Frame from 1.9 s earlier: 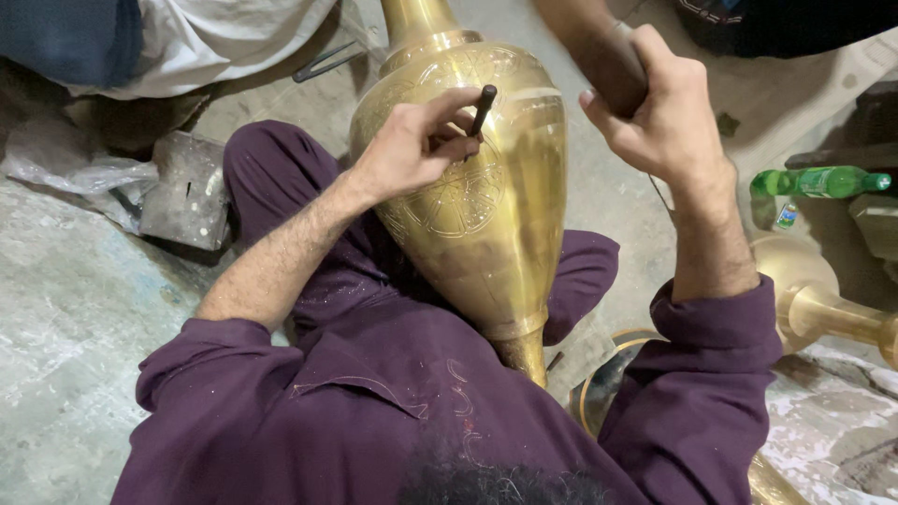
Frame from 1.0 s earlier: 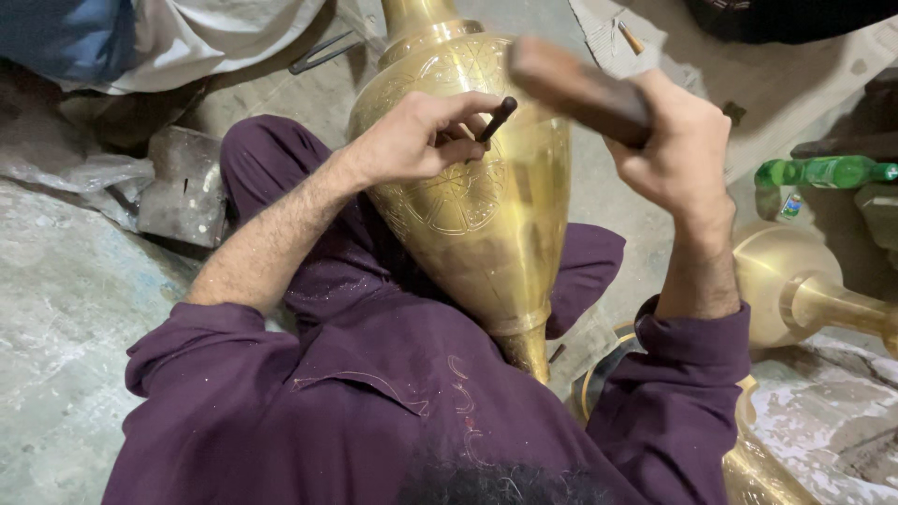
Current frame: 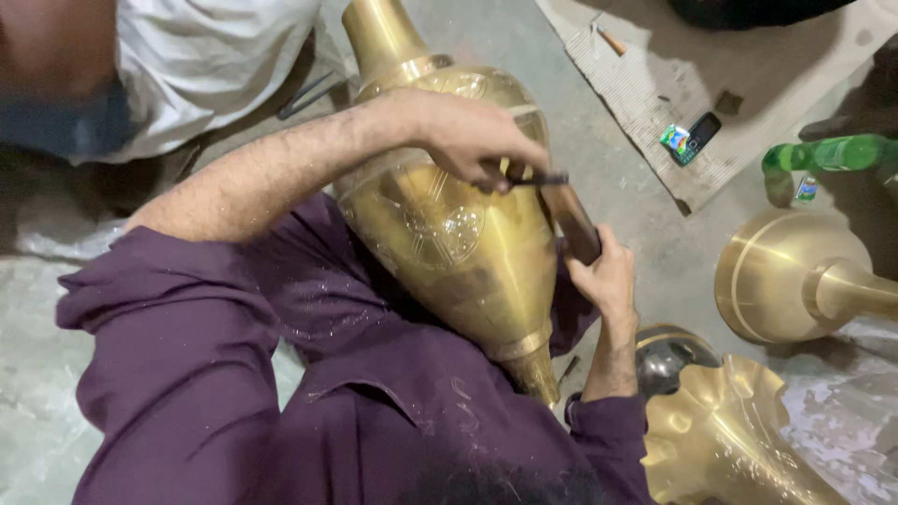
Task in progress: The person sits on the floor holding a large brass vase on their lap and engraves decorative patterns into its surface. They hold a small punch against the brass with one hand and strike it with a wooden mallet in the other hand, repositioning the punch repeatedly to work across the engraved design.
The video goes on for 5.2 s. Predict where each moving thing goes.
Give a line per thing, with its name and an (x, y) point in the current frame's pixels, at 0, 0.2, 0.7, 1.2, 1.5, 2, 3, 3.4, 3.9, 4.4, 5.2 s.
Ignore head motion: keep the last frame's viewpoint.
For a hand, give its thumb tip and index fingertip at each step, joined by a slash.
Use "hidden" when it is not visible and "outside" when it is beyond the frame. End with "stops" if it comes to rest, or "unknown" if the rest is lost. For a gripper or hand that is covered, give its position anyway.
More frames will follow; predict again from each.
small dark metal punch: (533, 180) (528, 209) (525, 218) (519, 210) (520, 199) (517, 178) (494, 138) (499, 139) (493, 135) (483, 127) (455, 125)
wooden mallet stick: (575, 224) (580, 227) (592, 247) (582, 228) (614, 225) (624, 204) (591, 142) (622, 103) (604, 116) (567, 105) (592, 48)
left hand: (501, 193)/(549, 181) (493, 211)/(540, 216) (489, 214)/(537, 223) (484, 211)/(531, 213) (485, 204)/(524, 200) (483, 189)/(526, 174) (473, 168)/(503, 125) (475, 165)/(506, 120) (474, 165)/(498, 125) (467, 158)/(483, 116) (456, 155)/(452, 110)
right hand: (566, 244)/(585, 232) (567, 243)/(590, 233) (571, 223)/(589, 220) (568, 223)/(594, 211) (570, 218)/(588, 205) (570, 201)/(591, 194) (588, 156)/(609, 135) (578, 153)/(600, 128) (577, 143)/(601, 113) (576, 122)/(594, 91) (578, 92)/(601, 62)

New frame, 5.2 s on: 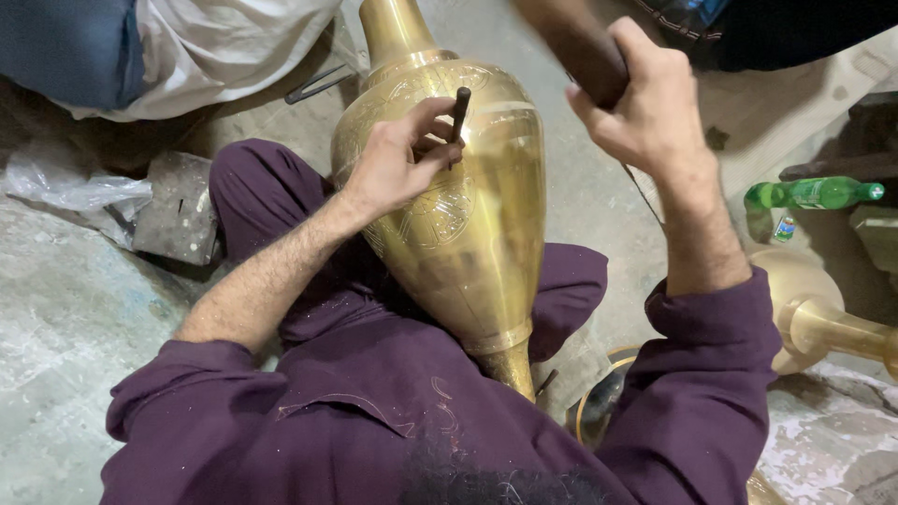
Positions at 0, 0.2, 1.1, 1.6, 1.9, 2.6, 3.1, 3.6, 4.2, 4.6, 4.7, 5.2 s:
small dark metal punch: (457, 119) (457, 119) (481, 136) (500, 158) (505, 177) (507, 196) (506, 196) (500, 193) (484, 178) (458, 117) (454, 124) (432, 127)
wooden mallet stick: (592, 59) (566, 61) (599, 114) (644, 164) (578, 201) (594, 242) (615, 235) (569, 225) (573, 193) (567, 198) (566, 188) (585, 30)
left hand: (455, 149)/(456, 105) (453, 150)/(450, 113) (467, 163)/(487, 121) (475, 178)/(512, 147) (472, 189)/(517, 167) (475, 200)/(519, 198) (470, 203)/(514, 198) (466, 201)/(514, 192) (455, 189)/(494, 169) (457, 147)/(458, 103) (459, 151)/(455, 110) (444, 152)/(431, 115)
right hand: (575, 99)/(599, 72) (574, 98)/(590, 64) (576, 141)/(596, 100) (577, 186)/(596, 172) (572, 215)/(595, 199) (565, 228)/(583, 227) (563, 231)/(587, 221) (563, 238)/(586, 220) (578, 208)/(596, 189) (560, 226)/(581, 213) (563, 218)/(586, 204) (575, 65)/(598, 26)

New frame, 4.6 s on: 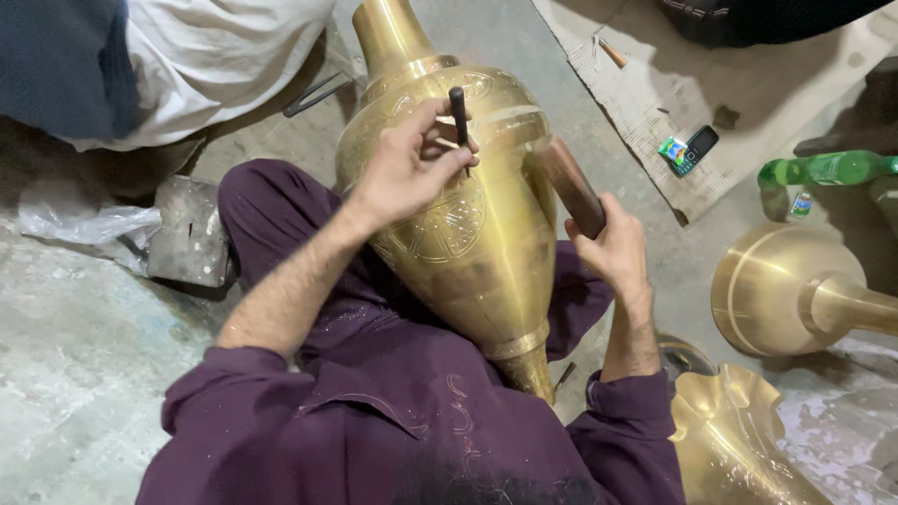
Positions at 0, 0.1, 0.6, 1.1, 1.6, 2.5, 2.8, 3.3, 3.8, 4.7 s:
small dark metal punch: (460, 122) (457, 130) (435, 135) (441, 131) (450, 127) (490, 133) (508, 143) (520, 173) (525, 158) (521, 157)
wooden mallet stick: (575, 192) (574, 182) (588, 28) (550, 68) (567, 74) (573, 107) (642, 116) (590, 195) (566, 211) (633, 164)
left hand: (461, 153)/(459, 107) (464, 157)/(457, 115) (449, 159)/(433, 123) (446, 159)/(434, 125) (456, 158)/(446, 122) (477, 158)/(494, 117) (484, 171)/(515, 129) (491, 188)/(531, 169) (497, 181)/(535, 155) (494, 178)/(530, 149)
right hand: (570, 220)/(590, 206) (572, 213)/(595, 197) (579, 63)/(601, 23) (567, 75)/(564, 47) (577, 85)/(579, 53) (575, 124)/(585, 84) (587, 154)/(606, 136) (581, 205)/(598, 200) (565, 233)/(581, 219) (592, 186)/(615, 174)

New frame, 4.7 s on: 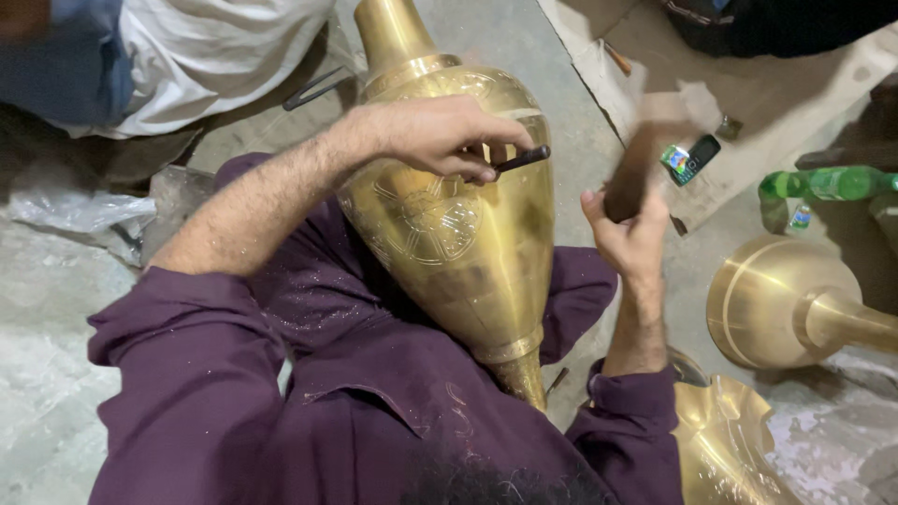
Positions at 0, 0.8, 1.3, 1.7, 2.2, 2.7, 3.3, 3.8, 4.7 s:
small dark metal punch: (521, 160) (458, 132) (434, 168) (409, 126) (526, 182) (518, 206) (520, 192) (511, 155) (506, 140)
wooden mallet stick: (633, 171) (583, 68) (509, 131) (581, 143) (575, 231) (591, 245) (598, 231) (608, 185) (649, 100)
left hand: (493, 180)/(529, 152) (459, 161)/(453, 117) (450, 180)/(432, 165) (436, 150)/(416, 111) (493, 194)/(529, 183) (479, 208)/(529, 210) (485, 198)/(527, 193) (483, 172)/(523, 146) (481, 164)/(513, 126)
right hand: (591, 191)/(614, 180) (595, 99)/(610, 63) (549, 121)/(541, 110) (610, 159)/(624, 133) (565, 252)/(586, 241) (581, 235)/(601, 230) (581, 230)/(608, 222) (592, 195)/(616, 181) (611, 144)/(632, 124)

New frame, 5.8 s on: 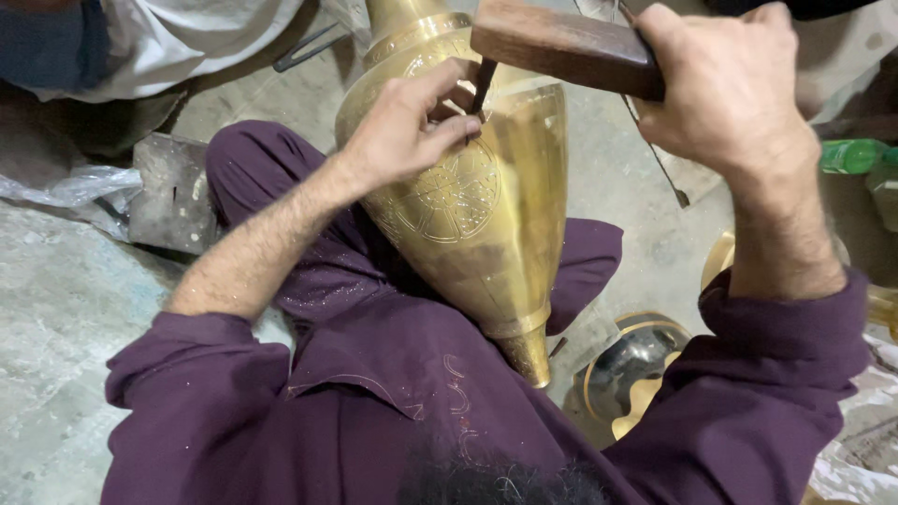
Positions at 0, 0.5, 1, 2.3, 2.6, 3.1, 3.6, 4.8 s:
small dark metal punch: (481, 88) (444, 97) (428, 110) (448, 93) (485, 95) (523, 125) (522, 163) (523, 133)
wooden mallet stick: (610, 58) (603, 26) (514, 31) (566, 11) (613, 67) (649, 140) (580, 203) (643, 154)
left hand: (473, 119)/(481, 69) (455, 125)/(444, 85) (447, 132)/(432, 111) (455, 121)/(450, 85) (476, 122)/(489, 79) (490, 147)/(534, 115) (485, 167)/(536, 165) (491, 155)/(536, 130)
right hand: (633, 72)/(652, 28) (585, 52)/(624, 19) (562, 55)/(558, 10) (619, 42)/(619, 7) (612, 77)/(643, 43) (597, 159)/(623, 148) (572, 214)/(596, 197) (596, 172)/(621, 161)

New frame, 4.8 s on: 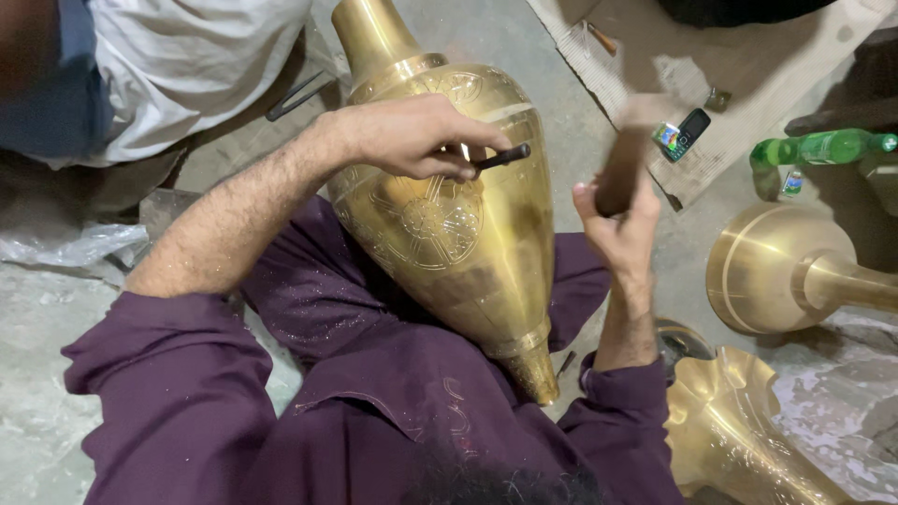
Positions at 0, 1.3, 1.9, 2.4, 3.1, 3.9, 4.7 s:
small dark metal punch: (502, 157) (472, 139) (463, 140) (465, 144) (509, 176) (509, 191) (475, 125)
wooden mallet stick: (624, 166) (581, 130) (562, 176) (604, 97) (609, 190) (596, 218) (622, 240)
left hand: (474, 181)/(514, 154) (455, 169)/(476, 125) (464, 170)/(467, 127) (461, 176)/(465, 131) (478, 198)/(515, 172) (477, 207)/(518, 185) (465, 160)/(487, 115)
right hand: (581, 187)/(604, 174) (591, 158)/(604, 126) (568, 204)/(584, 181) (615, 116)/(627, 80) (579, 199)/(601, 192) (578, 221)/(599, 213) (569, 259)/(582, 255)

